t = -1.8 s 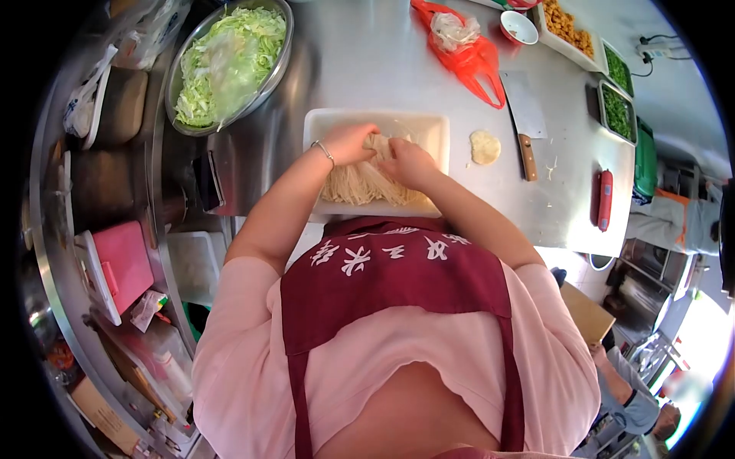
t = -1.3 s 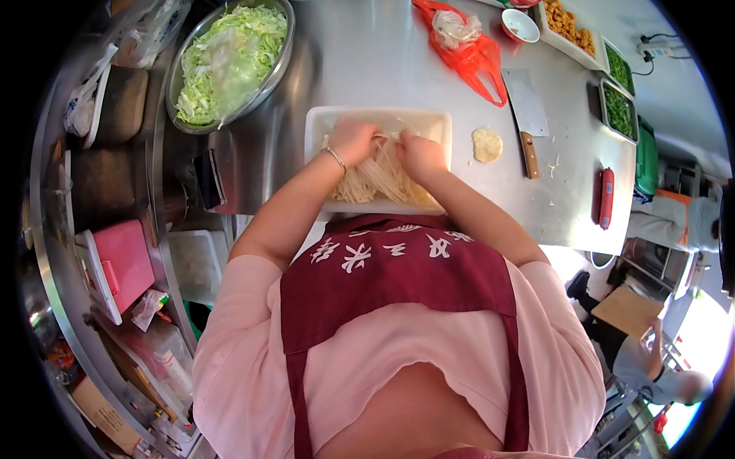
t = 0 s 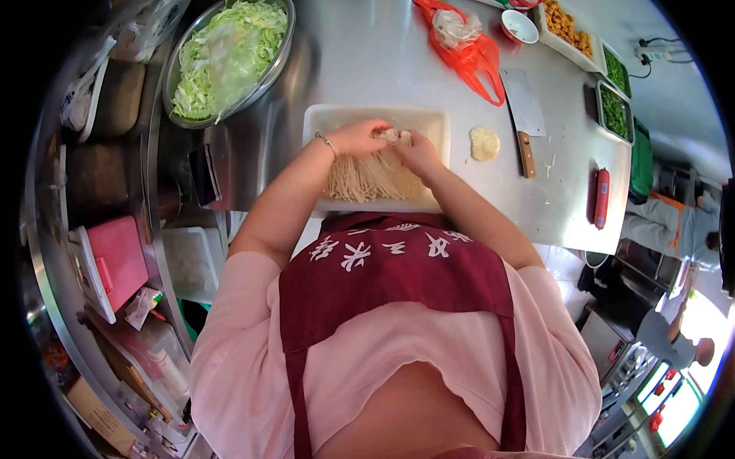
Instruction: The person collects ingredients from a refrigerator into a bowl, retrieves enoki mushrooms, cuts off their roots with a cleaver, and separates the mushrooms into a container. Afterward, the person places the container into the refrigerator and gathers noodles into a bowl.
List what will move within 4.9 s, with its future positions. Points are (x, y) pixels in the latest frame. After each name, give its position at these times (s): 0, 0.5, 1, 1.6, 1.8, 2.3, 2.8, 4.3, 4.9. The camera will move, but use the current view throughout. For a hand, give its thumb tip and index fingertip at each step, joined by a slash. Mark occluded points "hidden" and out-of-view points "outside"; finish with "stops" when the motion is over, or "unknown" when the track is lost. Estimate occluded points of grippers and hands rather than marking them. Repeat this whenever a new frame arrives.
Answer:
left hand: (387, 139)/(389, 129) (385, 137)/(382, 129) (396, 144)/(398, 129) (392, 138)/(395, 130) (397, 134)/(402, 126) (369, 145)/(371, 126) (376, 145)/(377, 131) (371, 139)/(369, 128) (378, 147)/(376, 139)
right hand: (394, 143)/(399, 131) (406, 142)/(413, 130) (406, 137)/(412, 131) (408, 142)/(413, 136) (416, 142)/(416, 125) (395, 141)/(387, 131) (386, 139)/(384, 130) (401, 142)/(399, 129) (380, 138)/(389, 139)

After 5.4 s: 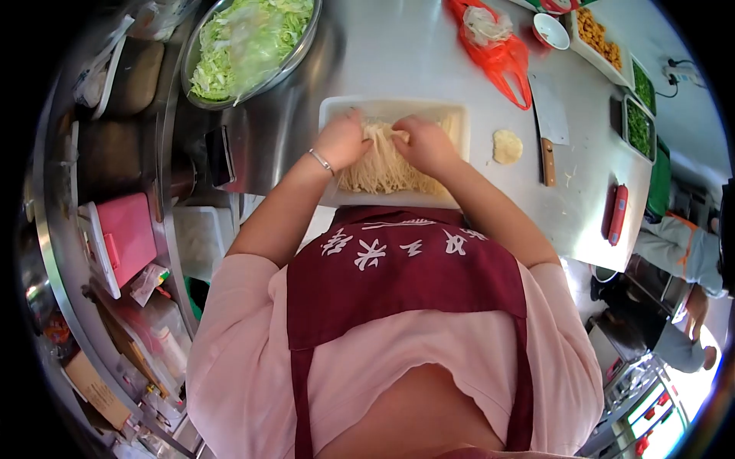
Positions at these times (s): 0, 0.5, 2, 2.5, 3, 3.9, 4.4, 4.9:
white rectangular plastic tray: (394, 151) (394, 151) (394, 151) (394, 151) (394, 151) (392, 151) (397, 155) (439, 209)
bunch of enoki mushrooms: (387, 160) (388, 161) (384, 157) (386, 159) (395, 156) (396, 161) (397, 166) (451, 240)
left hand: (369, 135)/(362, 109) (372, 141)/(377, 124) (361, 136)/(365, 123) (365, 133)/(368, 126) (368, 134)/(375, 120) (378, 134)/(383, 127) (395, 166)/(408, 152) (454, 240)/(462, 235)
right hand: (398, 136)/(401, 122) (401, 138)/(401, 120) (389, 170)/(383, 159) (403, 171)/(397, 162) (444, 161)/(440, 156) (459, 157)/(463, 146) (454, 177)/(464, 169) (488, 266)/(493, 258)

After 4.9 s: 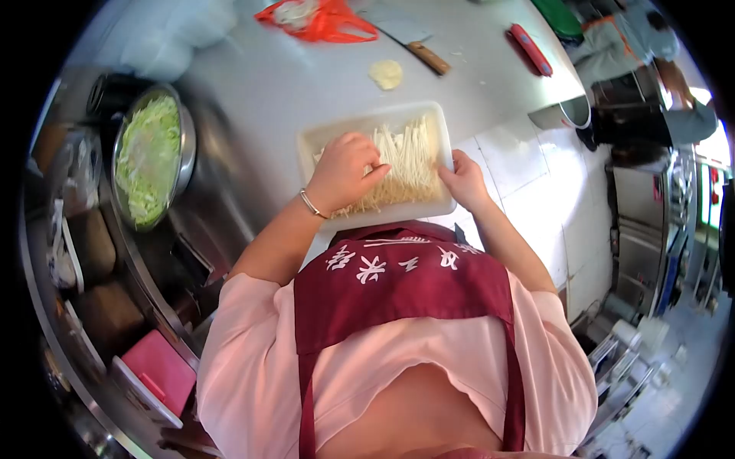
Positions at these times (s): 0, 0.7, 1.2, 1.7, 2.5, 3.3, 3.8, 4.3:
white rectangular plastic tray: (376, 164) (567, 274) (607, 306) (604, 346) (605, 377) (577, 409) (595, 405) (606, 399)
bunch of enoki mushrooms: (384, 168) (574, 289) (606, 311) (606, 348) (607, 378) (583, 411) (600, 406) (610, 401)
left hand: (374, 160)/(377, 150) (583, 283)/(581, 280) (622, 297)/(628, 297) (620, 328)/(619, 325) (621, 364)/(619, 362) (608, 393)/(605, 391) (618, 389)/(615, 389) (626, 377)/(624, 378)
right hand: (442, 166)/(443, 158) (569, 309)/(569, 307) (593, 328)/(591, 327) (594, 369)/(591, 369) (595, 392)/(594, 389) (576, 420)/(575, 418) (594, 419)/(592, 418) (604, 410)/(603, 408)

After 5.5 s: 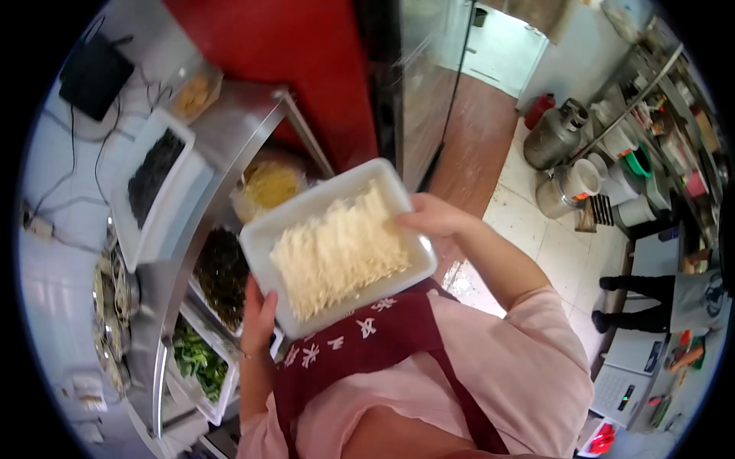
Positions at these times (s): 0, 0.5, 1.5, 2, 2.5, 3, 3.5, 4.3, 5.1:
white rectangular plastic tray: (338, 247) (327, 264) (378, 307) (508, 191) (601, 42) outside outside outside hidden
bunch of enoki mushrooms: (339, 251) (334, 268) (385, 311) (520, 206) (598, 38) hidden hidden outside hidden
black-framed glass refrigerator door: (423, 86) (400, 42) (511, 75) (540, 86) stops
left hand: (268, 296)/(260, 274) (305, 325)/(300, 304) (373, 374)/(364, 354) (424, 258)/(417, 234) (468, 23)/(456, 22) (407, 179)/(410, 168) (383, 214)/(388, 206) (372, 218)/(374, 211) (204, 311)/(205, 297)
right hand: (398, 222)/(391, 216) (390, 174)/(387, 166) (520, 216)/(522, 194) (576, 201)/(577, 174) (620, 104)/(627, 90) unknown

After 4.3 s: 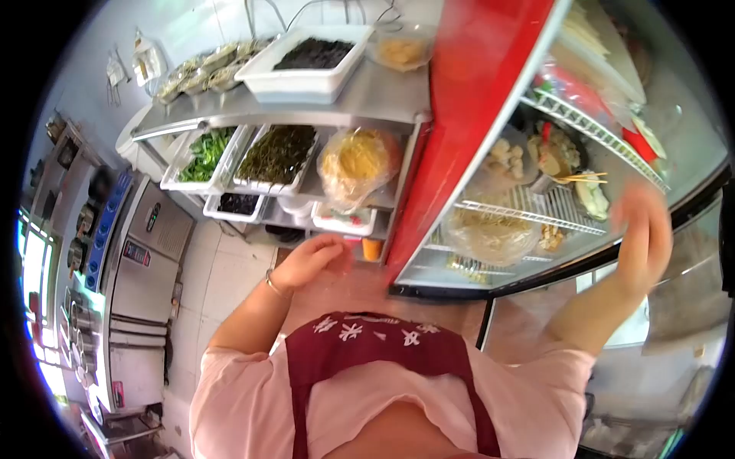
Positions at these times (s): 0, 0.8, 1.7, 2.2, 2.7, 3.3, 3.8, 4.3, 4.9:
clear round plastic bowl: (296, 205) (296, 205) hidden hidden hidden (268, 239) (265, 241) (287, 230) (279, 226)
left hand: (339, 245)/(349, 245) (227, 145)/(237, 143) (286, 206)/(284, 210) (289, 203)/(285, 209) (282, 200)/(279, 206) (263, 259)/(262, 252) (252, 253)/(265, 243) (273, 234)/(284, 232) (265, 229)/(276, 229)
right hand: (635, 210)/(627, 198) (388, 297)/(392, 293) (384, 341)/(393, 341) (382, 353)/(389, 354) (393, 353)/(397, 355) (401, 334)/(403, 334) (359, 167)/(359, 163) (378, 174)/(378, 171) (370, 163)/(372, 161)

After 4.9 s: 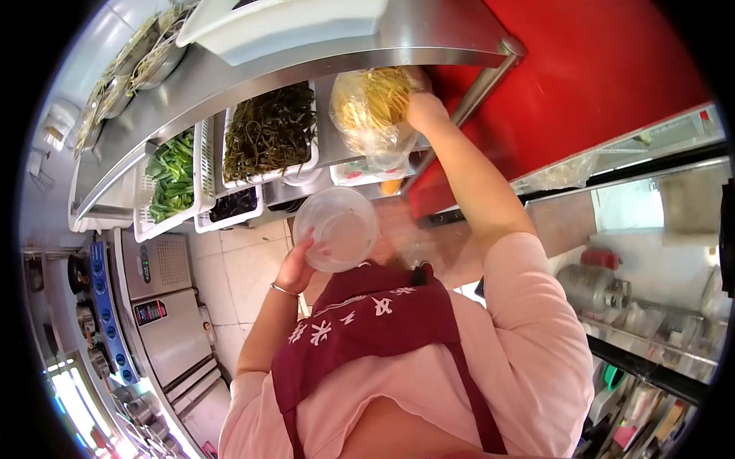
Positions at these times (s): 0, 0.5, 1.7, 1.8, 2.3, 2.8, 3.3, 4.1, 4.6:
clear round plastic bowl: (335, 229) (339, 231) (343, 233) (343, 233) (348, 221) (371, 162) (369, 161) (366, 193) (369, 189)
handful of yellow noodles: hidden hidden hidden hidden (389, 90) (389, 98) (366, 170) (365, 201) (367, 200)
left hand: (309, 237)/(315, 225) (312, 239)/(319, 225) (314, 240)/(323, 227) (314, 241)/(323, 227) (316, 226)/(326, 215) (336, 155)/(340, 162) (331, 159)/(342, 158) (329, 193)/(337, 187) (332, 189)/(339, 187)
right hand: (411, 102)/(409, 98) (391, 91)/(395, 74) (389, 86)/(391, 73) (389, 84)/(393, 74) (381, 59)/(382, 49) (393, 70)/(391, 69) (373, 146)/(373, 140) (368, 91)/(377, 86) (384, 75)/(388, 76)

